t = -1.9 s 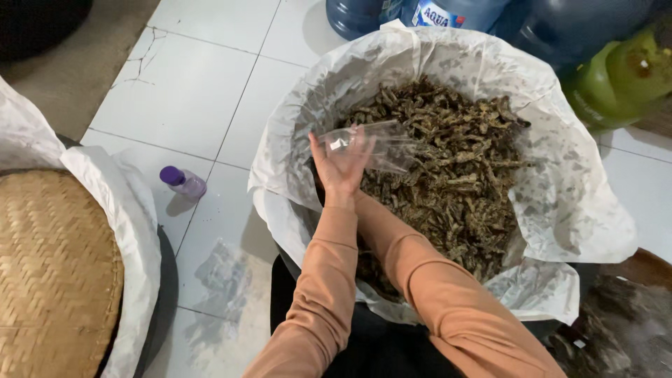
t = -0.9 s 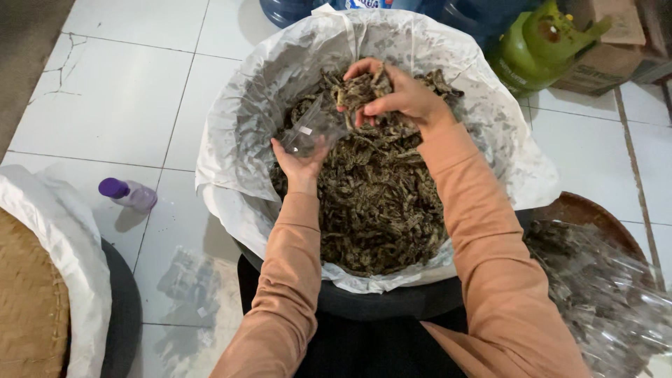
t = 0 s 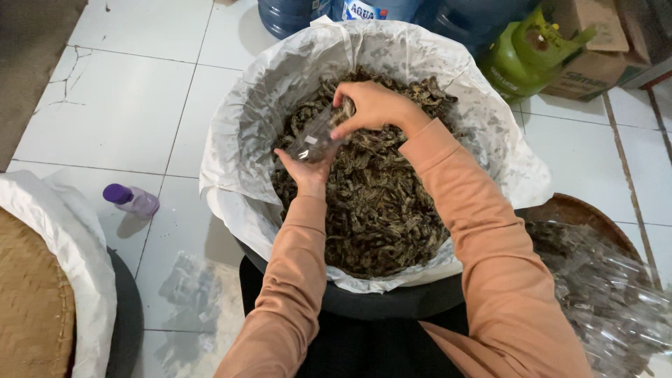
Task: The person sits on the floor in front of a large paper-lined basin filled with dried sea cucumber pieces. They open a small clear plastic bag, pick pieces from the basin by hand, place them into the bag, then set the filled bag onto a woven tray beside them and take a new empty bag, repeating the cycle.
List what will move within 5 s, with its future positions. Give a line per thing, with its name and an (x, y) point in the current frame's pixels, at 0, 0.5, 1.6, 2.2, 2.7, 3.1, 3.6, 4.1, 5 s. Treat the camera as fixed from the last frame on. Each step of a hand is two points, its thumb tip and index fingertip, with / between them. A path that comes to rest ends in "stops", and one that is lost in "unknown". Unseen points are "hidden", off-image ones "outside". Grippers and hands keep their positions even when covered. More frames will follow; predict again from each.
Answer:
clear plastic bag: (318, 138) (320, 129) (318, 128) (316, 126) (293, 132) (248, 131) (297, 136) (324, 133) (319, 133)
handful of dried sea cucumber pieces: (343, 109) (344, 85) (378, 46) (346, 83) (300, 132) (254, 145) (284, 145) hidden hidden
handful of dried sea cucumber pieces: hidden hidden hidden hidden hidden hidden (324, 163) (366, 89) (362, 133)
left hand: (273, 149)/(308, 131) (275, 152)/(305, 133) (276, 152)/(305, 136) (276, 155)/(306, 134) (241, 153)/(267, 137) (224, 152)/(247, 125) (250, 149)/(270, 133) (285, 150)/(303, 135) (285, 138)/(299, 120)
right hand: (338, 138)/(340, 105) (328, 87)/(344, 83) (364, 28)/(366, 42) (326, 87)/(341, 87) (336, 94)/(337, 85) (297, 213)/(276, 165) (324, 169)/(319, 145) (352, 86)/(365, 87) (340, 134)/(353, 123)

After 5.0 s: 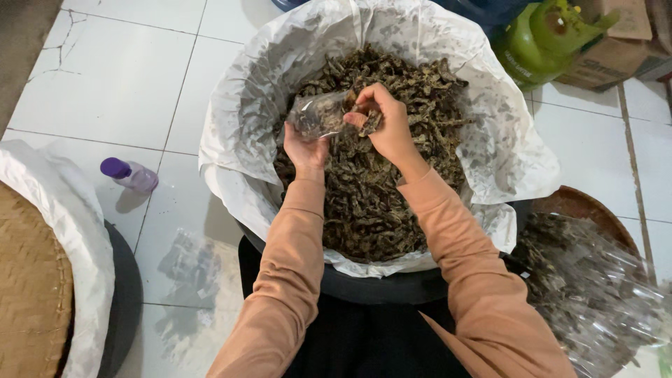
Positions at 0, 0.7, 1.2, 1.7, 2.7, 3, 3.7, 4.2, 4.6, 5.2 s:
clear plastic bag: (320, 114) (319, 113) (320, 113) (323, 112) (300, 116) (311, 117) (304, 118) (314, 117) (301, 113) (302, 110)
handful of dried sea cucumber pieces: (365, 116) (366, 111) (343, 116) (328, 119) hidden hidden hidden hidden hidden hidden
left hand: (285, 119)/(301, 100) (281, 126)/(295, 105) (280, 129)/(294, 108) (279, 124)/(295, 103) (267, 120)/(283, 104) (274, 127)/(294, 108) (267, 128)/(279, 108) (268, 118)/(285, 100) (269, 124)/(287, 105) (258, 124)/(276, 105)
right hand: (343, 116)/(356, 105) (366, 114)/(364, 102) (356, 120)/(361, 101) (367, 127)/(363, 113) (338, 118)/(343, 114) (346, 110)/(351, 107) (356, 179)/(362, 171) (369, 135)/(371, 126) (334, 122)/(328, 104) (369, 118)/(375, 111)

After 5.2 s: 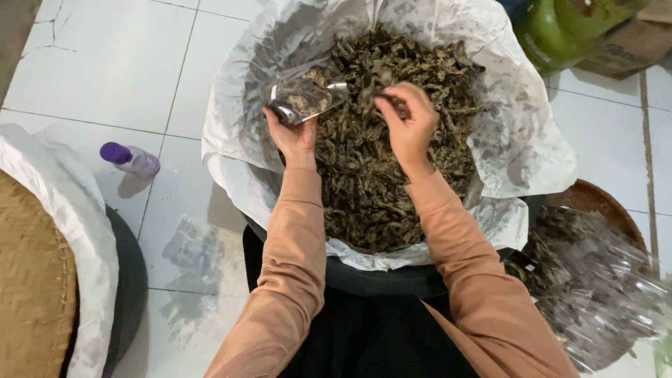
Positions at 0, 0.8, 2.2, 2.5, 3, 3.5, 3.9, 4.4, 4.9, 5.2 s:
clear plastic bag: (307, 92) (342, 111) (568, 226) (570, 227) (592, 254) stops
clear plastic bag: hidden hidden hidden hidden (190, 257) (296, 130) (341, 158) (308, 181) (300, 161) (291, 162)
left hand: (260, 106)/(279, 86) (305, 99)/(328, 87) (196, 232)/(179, 215) (223, 267)/(211, 250) (214, 268)/(211, 270) (306, 163)/(297, 170) (395, 213)/(372, 196) (334, 210)/(306, 190) (343, 203)/(346, 168) (322, 202)/(322, 190)
right hand: (377, 101)/(383, 94) (365, 130)/(369, 121) (578, 208)/(581, 205) (607, 213)/(610, 209) (548, 193)/(553, 187) (406, 203)/(404, 198) (406, 207)/(395, 191) (369, 224)/(344, 214) (392, 125)/(387, 103) (393, 131)/(389, 120)

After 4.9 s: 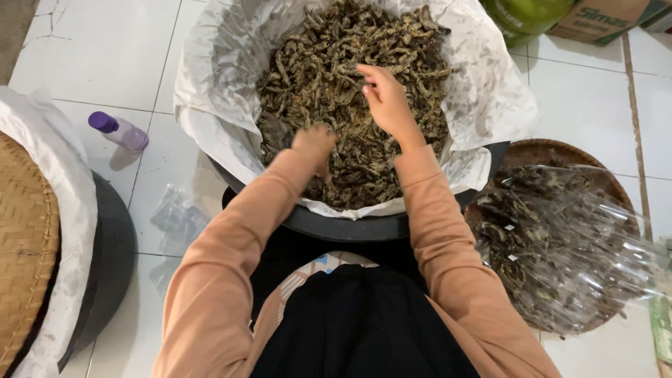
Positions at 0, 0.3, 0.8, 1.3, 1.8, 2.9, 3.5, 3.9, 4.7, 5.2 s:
clear plastic bag: (281, 136) (277, 143) (327, 39) (392, 72) (325, 129) (319, 90) (332, 90) (333, 94) (334, 86) (322, 82)
handful of dried sea cucumber pieces: hidden hidden hidden hidden hidden (343, 157) (384, 51) (363, 75) (324, 103) hidden
left hand: (326, 177)/(328, 143) (309, 181)/(310, 171) (340, 82)/(347, 49) (383, 126)/(365, 95) (290, 71)/(266, 56) (269, 81)/(293, 81) (284, 83)/(315, 86) (290, 85)/(317, 87) (286, 89)/(318, 81) (280, 89)/(309, 77)
right hand: (365, 92)/(358, 70) (370, 101)/(366, 91) (357, 97)/(353, 75) (380, 89)/(402, 55) (323, 151)/(316, 114) (347, 165)/(338, 147) (384, 73)/(387, 51) (370, 94)/(366, 71) (358, 22)/(362, 22) (322, 57)/(322, 47)

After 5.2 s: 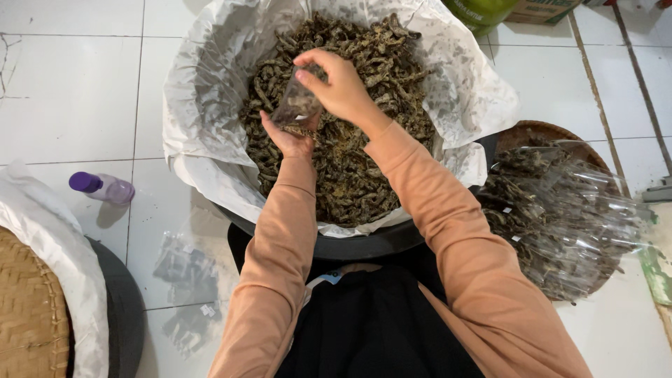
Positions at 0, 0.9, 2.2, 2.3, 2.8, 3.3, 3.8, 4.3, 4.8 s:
clear plastic bag: (300, 100) (299, 102) (283, 99) (285, 99) (297, 101) (297, 101) (289, 90) (295, 88) (296, 87)
handful of dried sea cucumber pieces: hidden hidden (316, 172) (328, 158) (343, 68) (344, 58) (344, 90) (328, 76) (315, 87)
left hand: (259, 112)/(284, 95) (246, 105)/(266, 76) (240, 100)/(253, 102) (244, 100)/(255, 108) (254, 105)/(264, 99) (256, 110)/(266, 98) (253, 97)/(268, 80) (264, 102)/(279, 87) (267, 103)/(283, 89)
right hand: (299, 77)/(299, 68) (330, 103)/(329, 100) (326, 175)/(304, 172) (330, 173)/(314, 163) (360, 100)/(350, 74) (352, 80)/(342, 58) (342, 106)/(323, 81) (334, 85)/(328, 64) (324, 84)/(310, 70)

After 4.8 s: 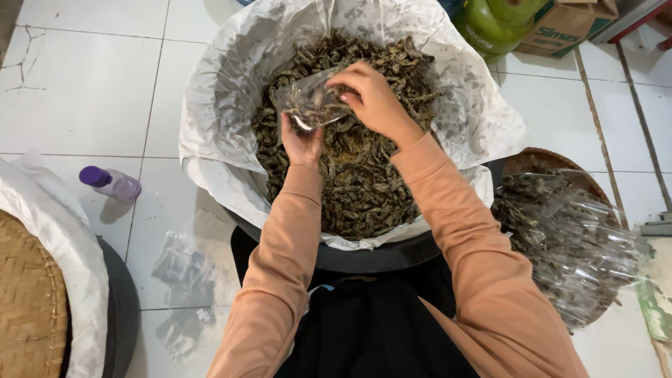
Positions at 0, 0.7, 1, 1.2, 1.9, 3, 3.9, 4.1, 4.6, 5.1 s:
clear plastic bag: (312, 100) (325, 106) (339, 112) (364, 124) (576, 206) (543, 199) stops
clear plastic bag: hidden hidden hidden hidden hidden (185, 264) (277, 130) (318, 76) (314, 88) (401, 101)
handful of dried sea cucumber pieces: (331, 101) (345, 106) hidden hidden hidden hidden hidden hidden hidden hidden
left hand: (280, 112)/(297, 100) (288, 111)/(304, 97) (309, 111)/(330, 106) (329, 120)/(353, 116) (546, 206)/(555, 209) (230, 279)/(188, 261) (279, 130)/(270, 126) (284, 79)/(304, 73) (338, 92)/(325, 89) (384, 143)/(389, 102)
right hand: (339, 99)/(327, 85) (362, 113)/(364, 95) (357, 130)/(358, 122) (390, 144)/(393, 132) (560, 235)/(593, 214) (431, 115)/(442, 104) (353, 108)/(355, 97) (385, 94)/(389, 86) (348, 114)/(344, 103) (391, 82)/(405, 55)

